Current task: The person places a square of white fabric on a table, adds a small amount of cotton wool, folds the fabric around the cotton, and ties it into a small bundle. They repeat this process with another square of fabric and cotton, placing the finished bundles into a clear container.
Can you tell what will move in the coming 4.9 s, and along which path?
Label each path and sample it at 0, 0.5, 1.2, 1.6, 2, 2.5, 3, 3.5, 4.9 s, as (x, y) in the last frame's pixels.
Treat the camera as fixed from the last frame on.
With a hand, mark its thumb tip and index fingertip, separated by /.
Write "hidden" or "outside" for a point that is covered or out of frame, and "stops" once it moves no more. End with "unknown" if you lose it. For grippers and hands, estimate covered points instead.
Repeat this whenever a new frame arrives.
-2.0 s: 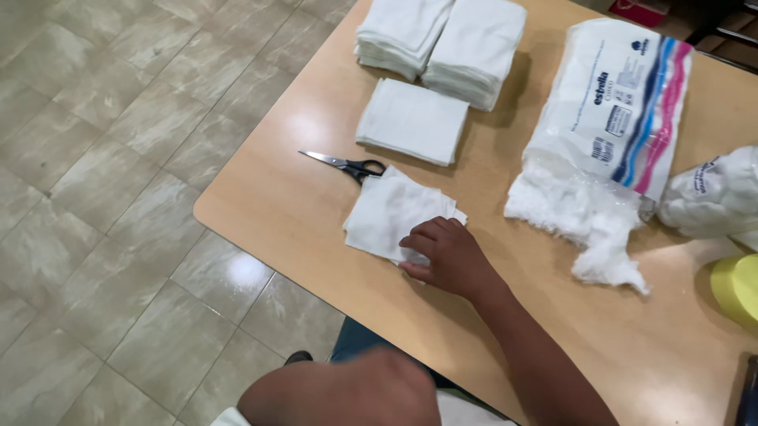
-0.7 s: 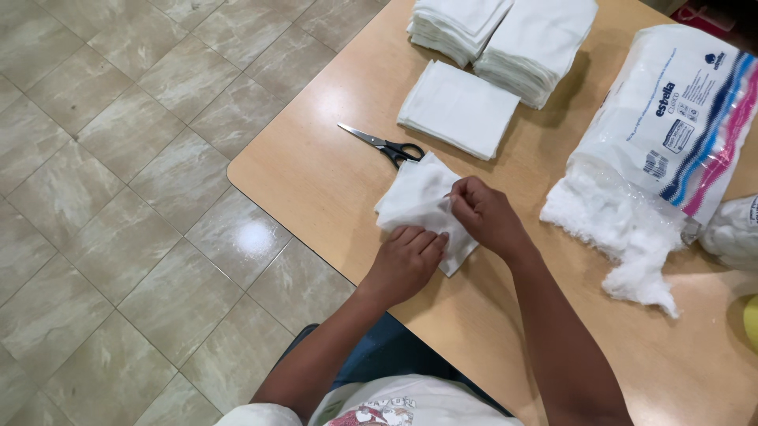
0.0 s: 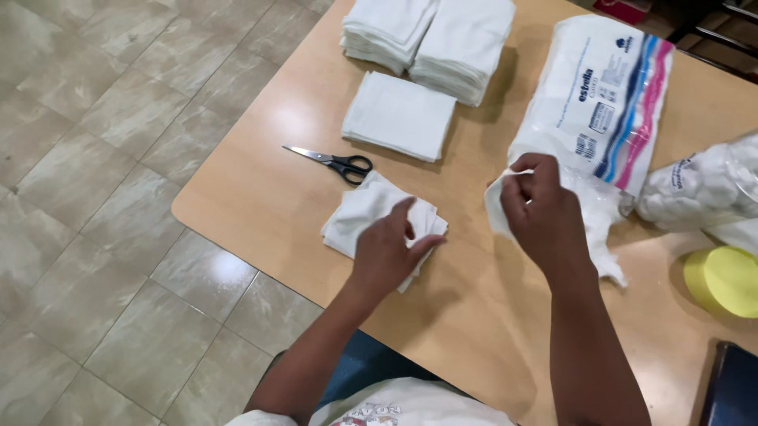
thin white gauze square: (500, 204) (531, 268) (511, 350) (525, 334) (516, 320) (503, 299) (515, 305) (505, 300) (502, 304)
wad of white cotton wool: (602, 254) (602, 254) (602, 254) (602, 254) (602, 254) (602, 254) (602, 254) (602, 254) (573, 245)
left hand: (441, 238)/(410, 199) (497, 263)/(501, 258) (494, 322)/(514, 328) (499, 306)/(495, 297) (499, 296)/(495, 259) (514, 326)/(520, 295) (519, 316)/(517, 292) (490, 267)/(489, 259) (542, 207)/(559, 184)
right hand: (509, 182)/(519, 170) (559, 241)/(564, 239) (567, 352)/(558, 351) (567, 345)/(588, 323) (563, 325)/(567, 320) (531, 313)/(535, 310) (559, 298)/(556, 295) (479, 308)/(490, 278) (570, 204)/(572, 193)

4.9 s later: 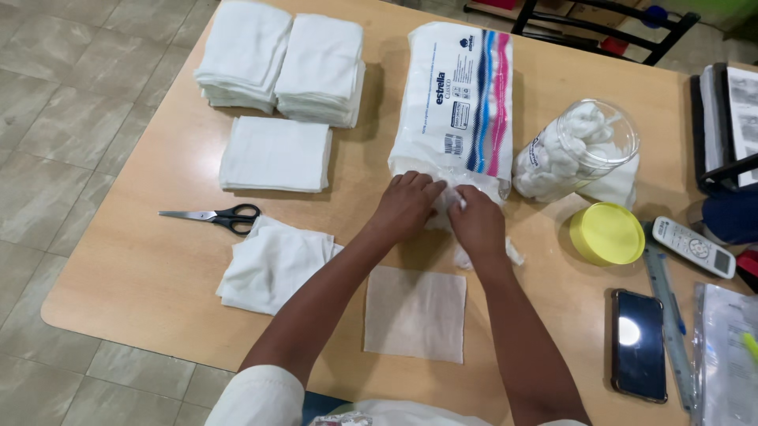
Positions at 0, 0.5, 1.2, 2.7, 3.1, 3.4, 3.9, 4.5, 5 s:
wad of white cotton wool: (474, 237) (491, 235) (511, 244) (489, 216) (484, 228) (477, 233) (458, 225) (474, 226) (465, 234)
left hand: (433, 210)/(442, 185) (441, 215)/(445, 189) (453, 256)/(456, 238) (470, 286)/(471, 238) (461, 259)/(463, 239) (479, 183)/(489, 183) (500, 190)/(509, 173) (455, 197)/(452, 193) (436, 200)/(439, 176)
right hand: (454, 202)/(456, 191) (519, 209)/(517, 197) (512, 229)/(517, 218) (496, 189)/(495, 178) (488, 213)/(494, 200) (507, 218)/(506, 224) (471, 198)/(476, 208) (491, 209)/(495, 206) (458, 203)/(467, 171)

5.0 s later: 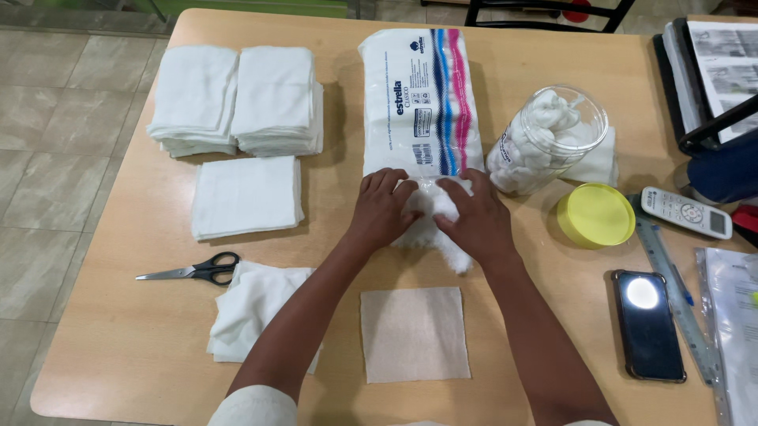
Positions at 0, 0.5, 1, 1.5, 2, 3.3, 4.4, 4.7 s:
wad of white cotton wool: (451, 243) (462, 246) (467, 253) (505, 262) (494, 248) (444, 274) (459, 297) (449, 308)
left hand: (416, 212)/(414, 188) (434, 227)/(432, 189) (433, 230)/(431, 188) (434, 231)/(431, 188) (469, 257)/(445, 211) (426, 262)/(427, 266) (431, 277)/(427, 261) (454, 319)/(457, 286)
right hand: (438, 213)/(441, 180) (460, 215)/(451, 204) (446, 218)/(427, 203) (499, 229)/(493, 221) (504, 212)/(512, 201) (469, 282)/(467, 256) (476, 305)/(475, 295) (468, 291)/(473, 277)

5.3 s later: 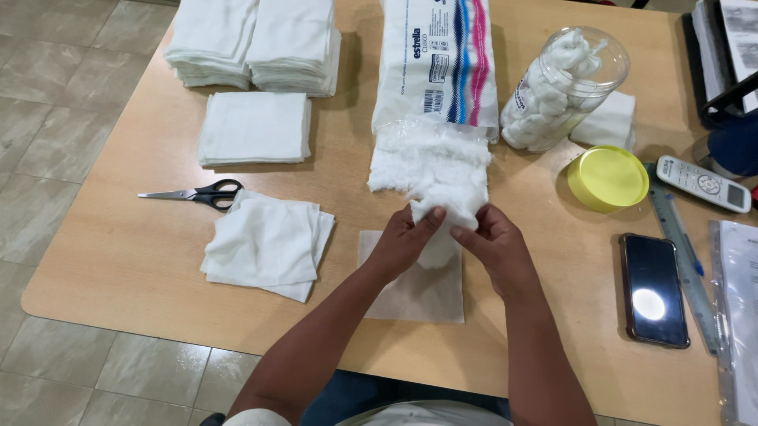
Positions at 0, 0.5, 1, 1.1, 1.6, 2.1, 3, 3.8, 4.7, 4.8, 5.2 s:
wad of white cotton wool: (444, 221) (456, 234) (455, 247) (455, 243) (452, 232) (460, 220) (445, 217) (456, 221) (451, 227) (443, 220) (454, 221)
left hand: (444, 207)/(450, 219) (467, 294)/(465, 189) (459, 242)/(462, 227) (453, 238)/(453, 223) (452, 236)/(444, 214) (429, 226)/(453, 223) (423, 201)/(422, 192) (437, 210)/(433, 204) (456, 254)/(453, 210) (450, 244)/(444, 218) (448, 241)/(442, 208)
right hand: (447, 228)/(456, 210) (467, 243)/(485, 198) (466, 245)/(474, 210) (466, 243)/(473, 207) (460, 243)/(465, 221) (480, 227)/(491, 219) (481, 236)/(481, 226) (442, 242)/(460, 204) (451, 243)/(453, 216) (452, 242)/(481, 210) (451, 239)/(469, 199)

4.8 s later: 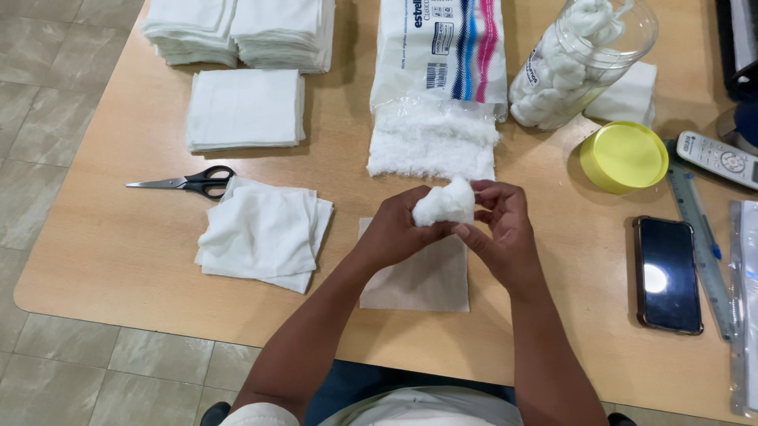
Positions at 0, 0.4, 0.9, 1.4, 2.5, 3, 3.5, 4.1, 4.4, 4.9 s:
wad of white cotton wool: (445, 205) (457, 206) (455, 220) (446, 198) (463, 209) (478, 202) (527, 183) (477, 216) (474, 198) (450, 198)
left hand: (453, 230)/(446, 202) (450, 227)/(444, 191) (443, 216)/(449, 205) (445, 215)/(429, 157) (446, 205)/(440, 180) (446, 207)/(440, 200) (395, 169)/(390, 165) (446, 201)/(444, 198) (433, 182)/(445, 185) (426, 192)/(408, 193)
right hand: (455, 228)/(486, 193) (454, 225)/(474, 182) (455, 226)/(467, 215) (455, 219)/(470, 199) (518, 189)/(513, 184) (486, 202)/(484, 197) (547, 186)/(542, 168) (486, 208)/(484, 207) (485, 186)/(487, 181) (433, 213)/(436, 195)

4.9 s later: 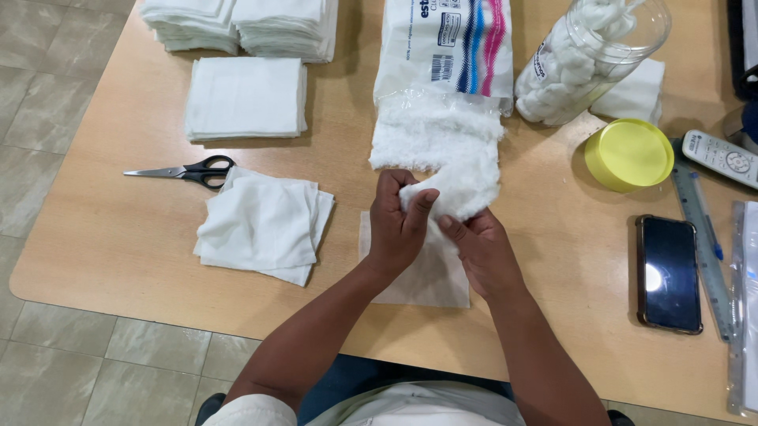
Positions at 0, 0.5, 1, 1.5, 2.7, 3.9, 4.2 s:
wad of white cotton wool: (455, 194) (456, 184) (451, 192) (458, 225) (467, 219) (452, 204) (457, 216)
left hand: (430, 188)/(412, 188) (436, 180)/(426, 170) (452, 198)/(434, 175) (452, 237)/(444, 163) (462, 208)/(451, 187) (445, 204)/(440, 157) (475, 246)/(475, 178)
right hand: (437, 209)/(440, 191) (464, 207)/(468, 196) (448, 211)/(471, 192) (471, 238)/(468, 193) (475, 203)/(475, 198) (459, 210)/(471, 193) (467, 216)/(484, 191)

